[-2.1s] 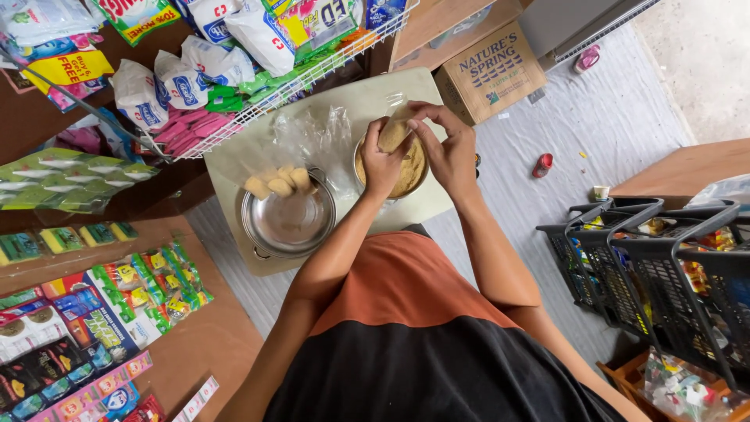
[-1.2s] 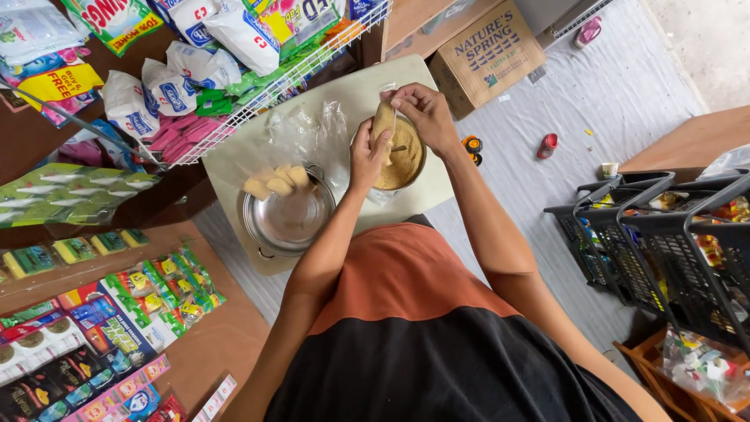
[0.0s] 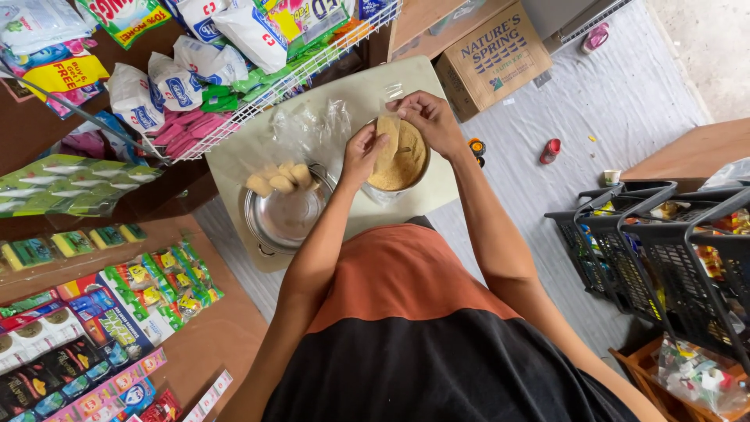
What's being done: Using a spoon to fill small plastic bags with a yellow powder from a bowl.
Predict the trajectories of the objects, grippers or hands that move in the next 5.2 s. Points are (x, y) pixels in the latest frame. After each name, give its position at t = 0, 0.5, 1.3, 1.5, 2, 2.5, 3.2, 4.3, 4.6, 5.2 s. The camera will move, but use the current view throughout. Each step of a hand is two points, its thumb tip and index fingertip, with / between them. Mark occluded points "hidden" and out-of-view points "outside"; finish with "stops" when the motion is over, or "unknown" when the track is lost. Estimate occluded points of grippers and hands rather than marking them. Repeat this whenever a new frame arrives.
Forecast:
small clear plastic bag of yellow powder: (387, 134) (388, 134) (395, 126) (396, 128) (389, 129) (388, 139) (393, 141) (385, 149) (381, 148) (314, 167)
left hand: (387, 138)/(387, 123) (387, 137)/(388, 125) (393, 115)/(401, 112) (393, 102)/(406, 93) (383, 102)/(394, 102) (372, 106)/(385, 102) (363, 99)/(360, 76) (378, 130)/(385, 123) (374, 138)/(379, 130) (314, 157)/(318, 152)
right hand: (401, 112)/(399, 111) (401, 118)/(406, 109) (402, 124)/(400, 90) (395, 146)/(390, 122) (387, 158)/(379, 146) (396, 165)/(389, 158) (401, 166)/(395, 153) (388, 168)/(381, 157) (382, 166)/(374, 153) (376, 168)/(370, 145)

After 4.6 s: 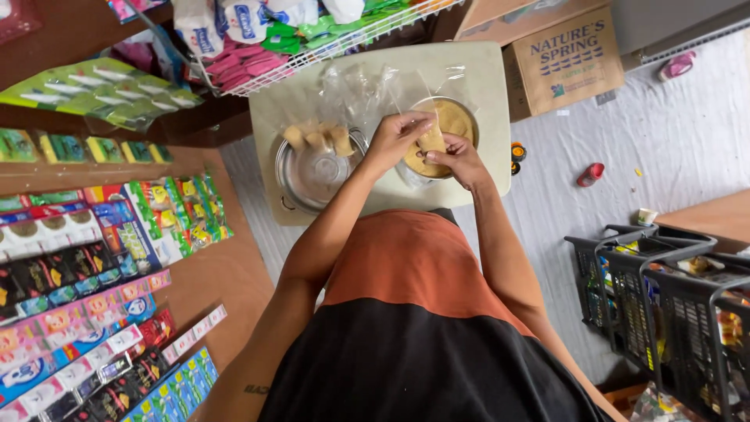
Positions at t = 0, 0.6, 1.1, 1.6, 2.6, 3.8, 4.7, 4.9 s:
small clear plastic bag of yellow powder: (430, 136) (358, 141) (338, 146) (314, 151) (321, 150) stops
small clear plastic bag: hidden hidden hidden hidden hidden (398, 141) (415, 158) (416, 157)
left hand: (428, 125)/(435, 118) (361, 128)/(366, 124) (340, 137)/(344, 135) (310, 143)/(314, 141) (361, 115)/(361, 124) (398, 162)/(399, 153) (410, 159)/(407, 152) (408, 152)/(407, 148)
right hand: (427, 155)/(422, 140) (419, 155)/(418, 130) (424, 153)/(423, 136) (421, 151)/(416, 135) (433, 141)/(427, 134) (439, 143)/(433, 137) (434, 154)/(428, 148) (435, 159)/(430, 153)

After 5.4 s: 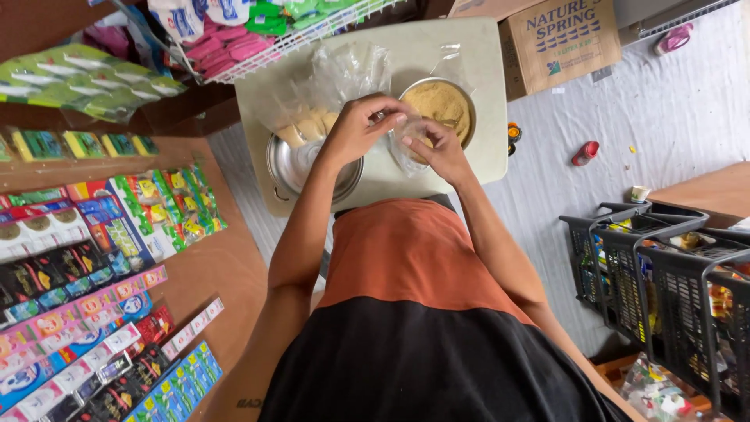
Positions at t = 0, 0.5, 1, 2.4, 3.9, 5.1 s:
small clear plastic bag: (407, 131) (425, 119) (435, 123) (425, 107) (424, 124) (420, 126)
left hand: (402, 118)/(406, 111) (421, 107)/(430, 97) (434, 121)/(430, 113) (362, 113)/(372, 112) (426, 132)/(427, 112) (425, 125)/(418, 111)
right hand: (405, 142)/(405, 130) (427, 133)/(425, 127) (437, 138)/(448, 121) (497, 97)/(494, 94) (424, 146)/(431, 124) (425, 147)/(433, 131)

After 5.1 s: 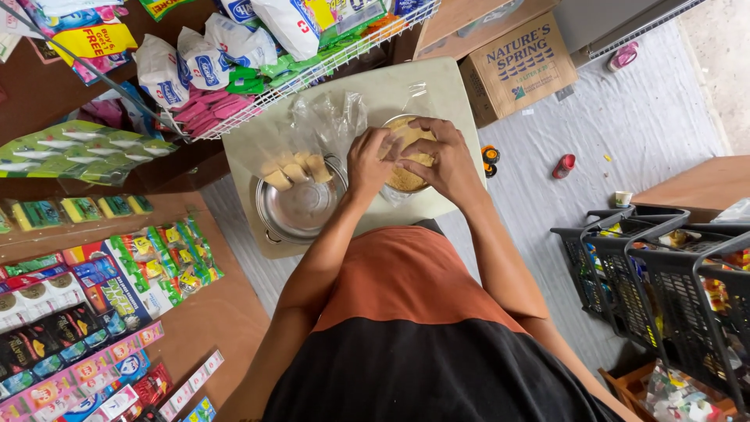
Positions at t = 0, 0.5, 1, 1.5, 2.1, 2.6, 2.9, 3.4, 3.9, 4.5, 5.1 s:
small clear plastic bag: (394, 148) (369, 146) (360, 152) (362, 153) (375, 146) (383, 141) (392, 140) (393, 141) (384, 148) stops
metal spoon: (426, 143) (426, 143) (425, 140) (438, 141) (443, 135) (442, 130) (427, 131) (449, 122) (440, 148) (447, 129) (430, 129)
left hand: (399, 147)/(391, 135) (383, 140)/(372, 135) (375, 147)/(365, 142) (376, 148)/(367, 144) (386, 142)/(379, 139) (395, 138)/(384, 136) (399, 143)/(392, 132) (402, 144)/(392, 134) (392, 148)/(383, 140) (393, 148)/(383, 139) (396, 150)/(388, 134)
right hand: (400, 167)/(405, 152) (436, 129)/(446, 120) (424, 141)/(426, 138) (444, 139)/(445, 139) (474, 127)/(464, 134) (475, 120)/(464, 128) (447, 125)/(441, 131) (482, 121)/(473, 124) (447, 142)/(448, 146) (483, 121)/(470, 129) (455, 129)/(451, 129)

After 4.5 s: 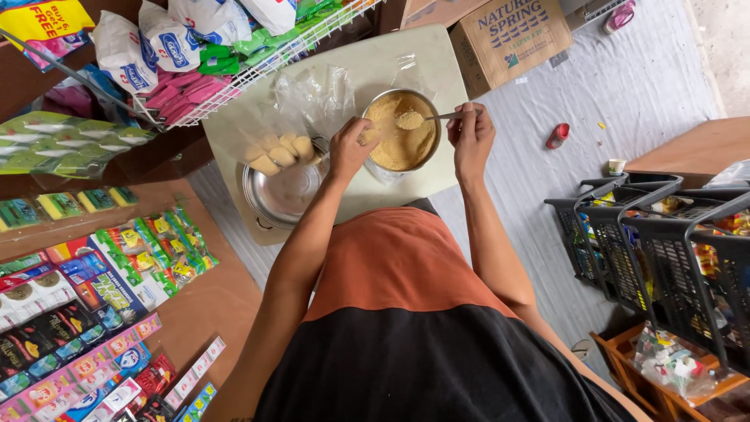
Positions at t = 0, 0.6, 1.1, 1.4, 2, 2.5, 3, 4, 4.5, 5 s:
metal spoon: (431, 117) (415, 118) (414, 132) (415, 130) (421, 116) (396, 128) (401, 127) (415, 100) (415, 124) (431, 114)
left hand: (379, 136)/(369, 127) (383, 137)/(373, 121) (375, 141)/(365, 124) (373, 143)/(363, 126) (380, 139)/(371, 122) (390, 137)/(380, 119) (394, 134)/(384, 119) (377, 135)/(366, 129) (376, 139)/(364, 128) (381, 138)/(370, 124)
right hand: (471, 104)/(458, 113) (442, 114)/(437, 114) (422, 122)/(418, 128) (439, 117)/(431, 124) (451, 100)/(442, 108) (407, 130)/(404, 127) (417, 132)/(413, 127) (431, 98)/(427, 98) (426, 113)/(418, 118) (475, 96)/(460, 106)

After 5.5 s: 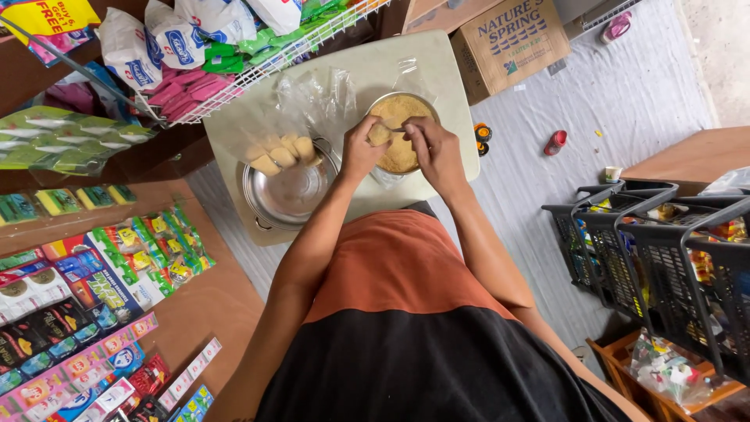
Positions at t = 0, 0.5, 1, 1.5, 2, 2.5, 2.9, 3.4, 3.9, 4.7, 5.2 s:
metal spoon: (396, 130) (423, 122) (413, 135) (426, 124) (420, 119) (411, 126) (426, 108) (419, 131) (433, 112) (409, 130) (437, 98)
right hand: (409, 127)/(408, 124) (464, 116)/(455, 119) (426, 121)/(424, 125) (458, 110)/(447, 119) (452, 102)/(442, 109) (431, 129)/(427, 127) (455, 97)/(445, 102) (432, 120)/(425, 126) (481, 90)/(466, 100) (424, 130)/(421, 128) (485, 86)/(471, 93)

